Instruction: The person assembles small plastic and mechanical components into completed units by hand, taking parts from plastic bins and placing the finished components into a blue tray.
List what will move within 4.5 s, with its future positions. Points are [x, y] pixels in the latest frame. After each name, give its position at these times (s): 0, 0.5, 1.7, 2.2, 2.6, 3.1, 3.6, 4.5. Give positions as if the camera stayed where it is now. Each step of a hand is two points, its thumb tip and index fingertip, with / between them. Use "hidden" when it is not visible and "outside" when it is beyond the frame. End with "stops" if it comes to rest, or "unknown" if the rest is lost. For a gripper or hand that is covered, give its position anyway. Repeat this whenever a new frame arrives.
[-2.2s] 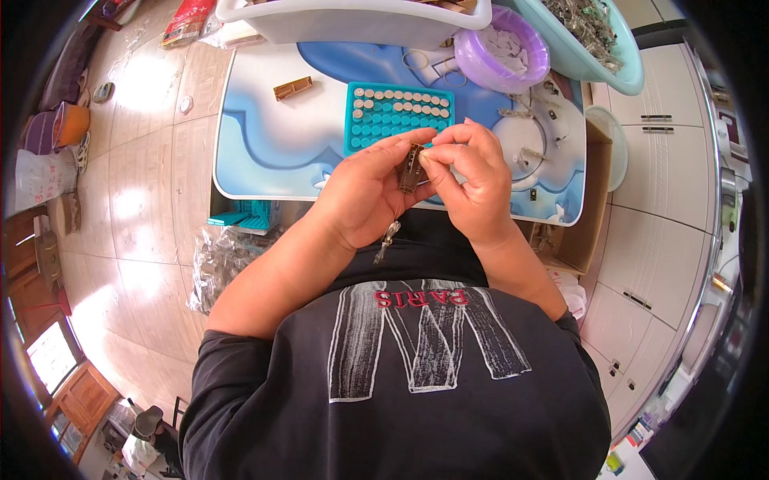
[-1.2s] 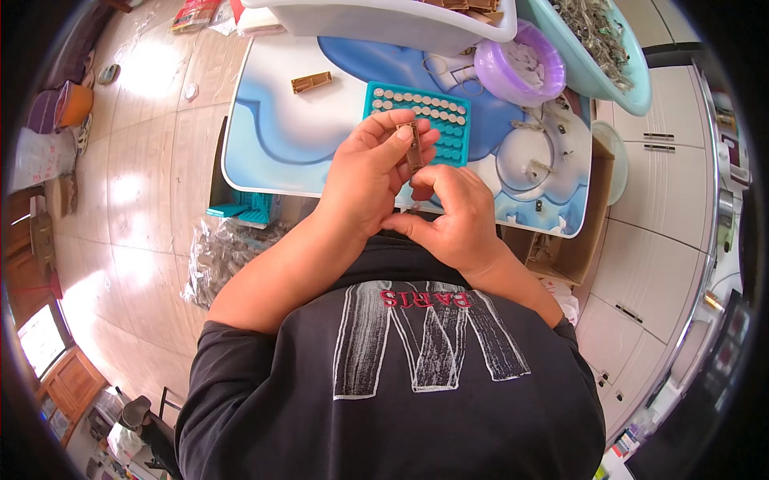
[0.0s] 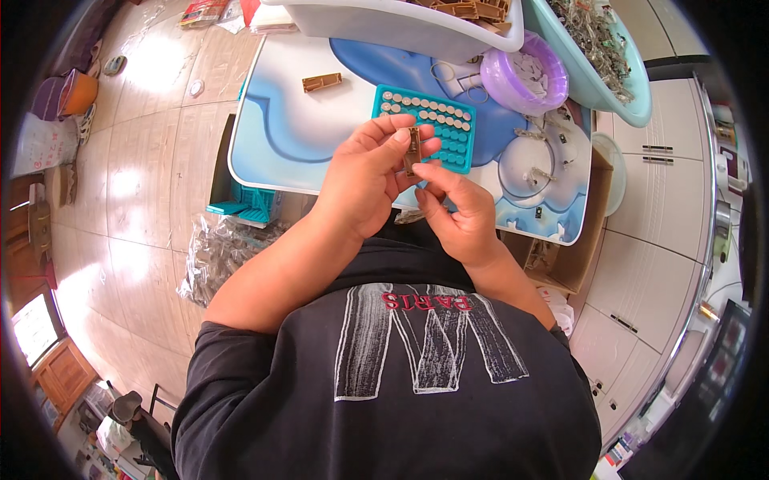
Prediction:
brown plastic battery housing: [413, 151] [414, 154] [418, 166] [419, 166] [417, 167] [419, 167] [417, 167] [411, 170]
silver button battery: [466, 126] [466, 126] [466, 126] [458, 123] [421, 151] [422, 154] hidden hidden
silver button battery: [458, 124] [458, 124] [458, 124] [458, 124] [458, 124] [453, 123] [424, 152] hidden
left hand: [400, 127]/[411, 119] [403, 138]/[413, 129] [410, 153]/[422, 145] [409, 150]/[422, 144] [408, 151]/[424, 144] [410, 149]/[423, 145] [409, 151]/[423, 146] [408, 146]/[423, 153]
right hand: [423, 192]/[422, 167] [414, 187]/[415, 174] [426, 168]/[431, 158] [460, 133]/[465, 127] [430, 159]/[438, 153] [456, 125]/[459, 116] [431, 155]/[439, 149] [419, 101]/[416, 92]

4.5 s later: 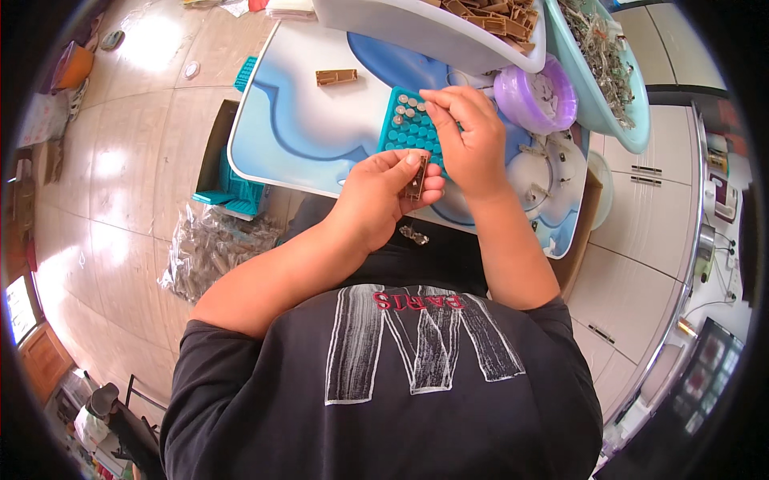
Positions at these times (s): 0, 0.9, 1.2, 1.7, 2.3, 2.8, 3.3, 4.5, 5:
brown plastic battery housing: [417, 176] [413, 183] [415, 172] [425, 162] [445, 138] [449, 124] [413, 150] [408, 146] [415, 152]
bundled LED wire string: [413, 234] [407, 221] [418, 221] [420, 220] [438, 199] [435, 188] [406, 206] hidden hidden
left hand: [417, 152]/[430, 161] [417, 152]/[419, 150] [412, 144]/[420, 146] [418, 141]/[426, 140] [452, 142]/[446, 129] [454, 129]/[452, 115] [411, 120]/[427, 123] [408, 125]/[422, 125] [416, 128]/[434, 125]
right hand: [434, 109]/[432, 100] [422, 188]/[429, 183] [438, 177]/[447, 177] [430, 180]/[441, 172] [478, 148]/[457, 145] [477, 148]/[463, 139] [450, 160]/[447, 148] [450, 150]/[463, 144] [434, 142]/[442, 134]

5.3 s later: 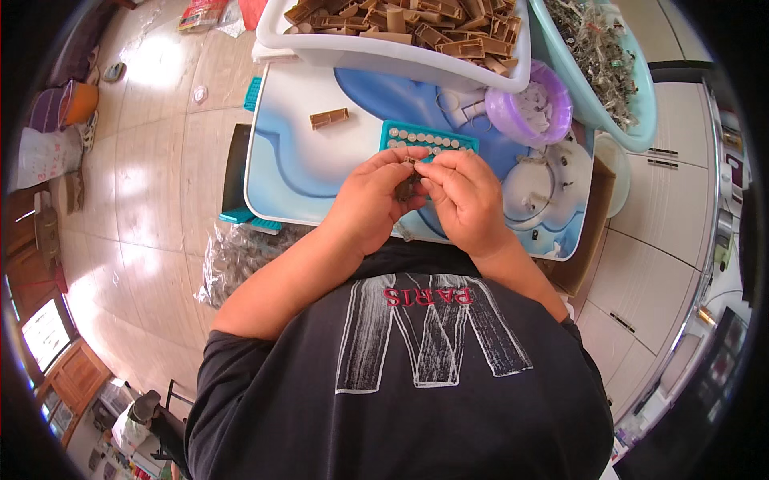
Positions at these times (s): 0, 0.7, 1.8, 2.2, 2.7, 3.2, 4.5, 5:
left hand: [404, 163]/[423, 155] [400, 176]/[413, 159] [411, 175]/[424, 157] [413, 173]/[426, 157] [398, 155]/[412, 144] [394, 152]/[414, 140] [396, 152]/[415, 145] [407, 171]/[423, 160]
right hand: [427, 179]/[427, 167] [515, 59]/[515, 53] [433, 177]/[439, 166] [426, 180]/[429, 172] [429, 178]/[429, 156] [421, 180]/[427, 168] [458, 166]/[454, 150] [451, 167]/[454, 157]

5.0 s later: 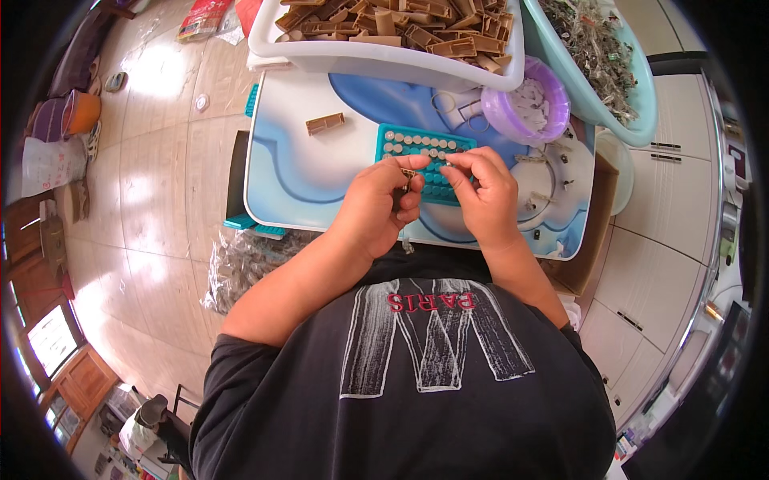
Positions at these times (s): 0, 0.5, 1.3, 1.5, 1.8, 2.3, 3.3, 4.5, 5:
brown plastic battery housing: [402, 186] [399, 186] [408, 177] [407, 179] [407, 180] [402, 181] [393, 183] [388, 177] [387, 171]
bundled LED wire string: [407, 245] [405, 239] [407, 242] [408, 244] [407, 244] [401, 242] [395, 237] hidden [394, 226]
silver button battery: hidden [442, 156] [416, 174] [413, 177] [411, 176] hidden hidden hidden hidden
left hand: [404, 173]/[420, 162] [402, 177]/[409, 156] [416, 177]/[423, 164] [417, 179]/[426, 166] [414, 179]/[423, 167] [408, 165]/[418, 163] [396, 169]/[405, 156] [388, 160]/[399, 150] [383, 154]/[397, 144]
right hand: [449, 169]/[452, 158] [447, 168]/[450, 158] [423, 178]/[432, 171] [424, 183]/[431, 178] [429, 190]/[426, 180] [422, 190]/[414, 168] [716, 333]/[731, 299] unknown

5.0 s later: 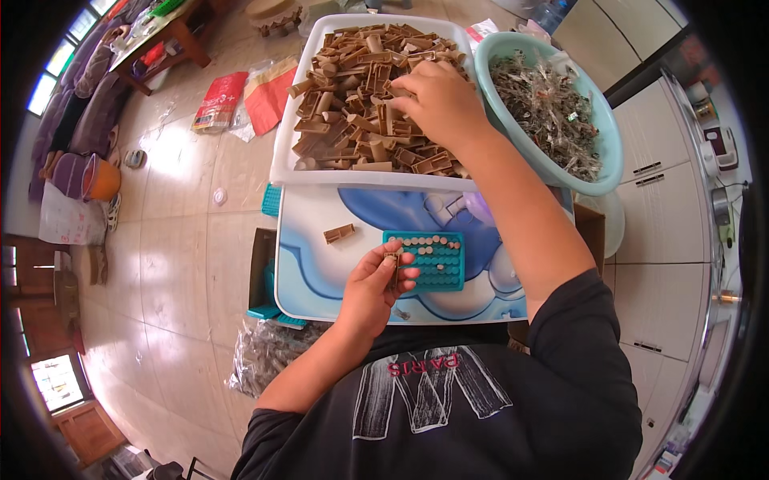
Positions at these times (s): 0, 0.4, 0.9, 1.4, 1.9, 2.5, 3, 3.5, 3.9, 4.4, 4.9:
brown plastic battery housing: [393, 270] [397, 275] [410, 282] [420, 283] [421, 286] [433, 288] [446, 290] [437, 308] [434, 300] [430, 296] [430, 296]
bundled LED wire string: [402, 314] [404, 315] [422, 324] [431, 325] [429, 321] hidden hidden [425, 339] [426, 335] stops
brown plastic housing cover: [406, 92] [408, 97] [478, 274] [478, 270] [429, 287] [443, 282] [452, 285] [436, 306] [434, 299] [430, 295] [430, 295]
small white plastic tab: hidden hidden hidden hidden hidden hidden hidden hidden hidden [510, 186] [442, 286]
left hand: [388, 256]/[399, 246] [395, 261]/[404, 250] [408, 268]/[418, 255] [415, 269]/[428, 257] [404, 258]/[435, 258] [442, 292]/[436, 254] [444, 297]/[439, 283] [438, 292]/[447, 292] [431, 282]/[444, 281] [422, 277]/[438, 274] [422, 276]/[438, 274]
right hand: [400, 100]/[404, 90] [416, 90]/[423, 86] [480, 271]/[485, 261] [476, 291]/[485, 254] [437, 305]/[436, 272] [442, 298]/[443, 267] [467, 286]/[461, 270] [466, 288]/[466, 272] [493, 187]/[495, 181] [515, 189]/[517, 187] [452, 292]/[453, 286]

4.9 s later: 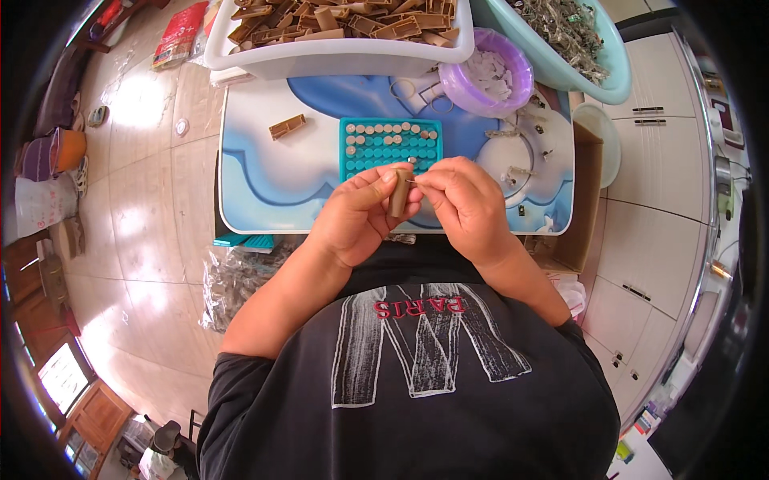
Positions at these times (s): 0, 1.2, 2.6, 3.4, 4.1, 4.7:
brown plastic battery housing: [399, 194] hidden [484, 182] [499, 175] [498, 177] [495, 179]
bundled LED wire string: [401, 239] hidden [448, 241] [461, 230] [462, 233] [458, 236]
brown plastic housing cover: [399, 193] hidden [484, 181] [499, 174] [498, 176] [495, 178]
small white plastic tab: [413, 181] [416, 186] [502, 168] [519, 159] [516, 161] [512, 164]
right hand: [427, 190]/[427, 180] [429, 192]/[431, 185] [510, 161]/[483, 163] [536, 152]/[501, 156] [533, 153]/[497, 158] [529, 155]/[493, 160]

